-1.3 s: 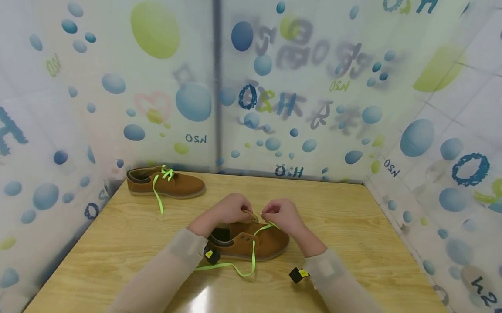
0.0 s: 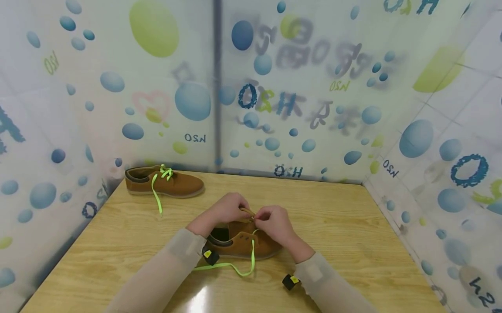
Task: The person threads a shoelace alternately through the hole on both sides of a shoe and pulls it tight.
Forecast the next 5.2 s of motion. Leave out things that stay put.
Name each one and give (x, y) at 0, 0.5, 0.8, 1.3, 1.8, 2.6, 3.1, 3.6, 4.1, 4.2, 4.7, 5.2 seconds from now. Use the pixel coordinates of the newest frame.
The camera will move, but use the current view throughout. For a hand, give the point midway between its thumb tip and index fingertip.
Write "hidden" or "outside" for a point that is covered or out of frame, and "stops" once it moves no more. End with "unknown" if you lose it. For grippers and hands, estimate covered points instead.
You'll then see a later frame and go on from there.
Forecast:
neon green shoelace: (253, 249) (253, 249) (253, 248) (252, 250) (252, 249) (252, 245) (253, 234) (253, 231) stops
right hand: (250, 221) (249, 220) (250, 217) (252, 219) (251, 220) (261, 200) (291, 178) (309, 178) (315, 179) (317, 180) (325, 182) (333, 185)

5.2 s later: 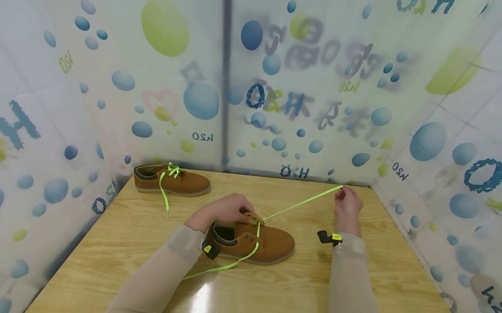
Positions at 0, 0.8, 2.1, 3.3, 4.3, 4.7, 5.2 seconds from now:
neon green shoelace: (259, 229) (259, 229) (258, 234) (256, 245) (253, 252) stops
left hand: (248, 221) (249, 220) (245, 232) (244, 240) stops
right hand: (341, 187) (318, 180) (268, 206) (259, 234) (250, 242) stops

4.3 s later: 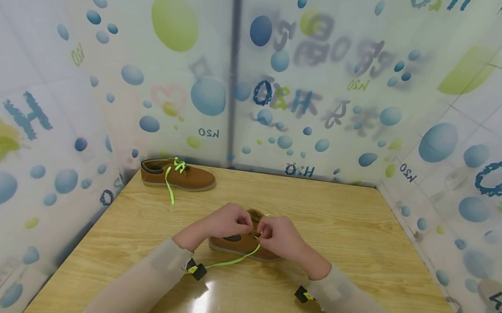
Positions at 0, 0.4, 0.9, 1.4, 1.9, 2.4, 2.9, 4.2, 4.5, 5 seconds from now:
neon green shoelace: (256, 249) (257, 249) (258, 248) (260, 244) (261, 242) (259, 240) stops
left hand: (247, 231) (246, 230) (247, 233) (247, 231) (243, 222) (231, 196) (214, 174) (208, 169) (209, 171) (214, 186)

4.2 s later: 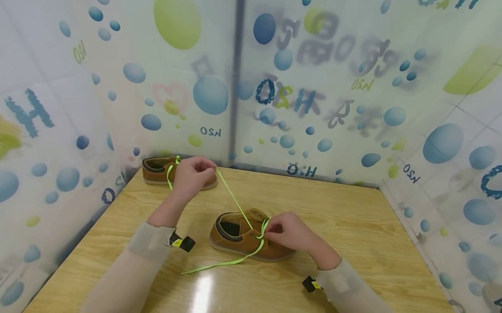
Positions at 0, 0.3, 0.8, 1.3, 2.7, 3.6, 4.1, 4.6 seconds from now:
left hand: (210, 169) (211, 171) (216, 186) (216, 193) (224, 194) (229, 196) (230, 197) (242, 209)
right hand: (260, 237) (260, 239) (261, 238) (262, 238) (209, 288) (212, 290) (213, 277) (222, 284)

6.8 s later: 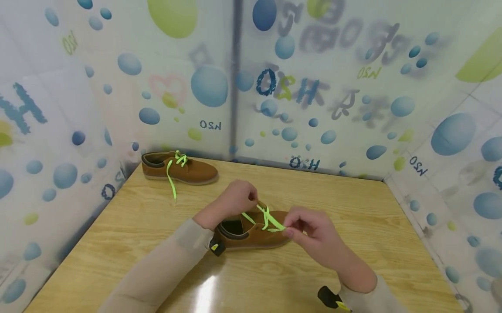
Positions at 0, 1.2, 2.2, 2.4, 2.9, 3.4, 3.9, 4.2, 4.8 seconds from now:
right hand: (279, 232) (299, 278) (318, 299) (315, 278) (313, 214) (318, 195) (296, 196) (277, 200) (268, 213)

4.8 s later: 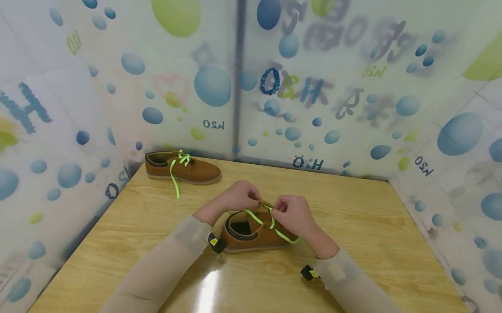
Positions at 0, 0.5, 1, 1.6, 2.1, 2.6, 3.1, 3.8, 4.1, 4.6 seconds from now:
right hand: (271, 213) (271, 213) (275, 204) (267, 197) (263, 200) (264, 200) (264, 202) stops

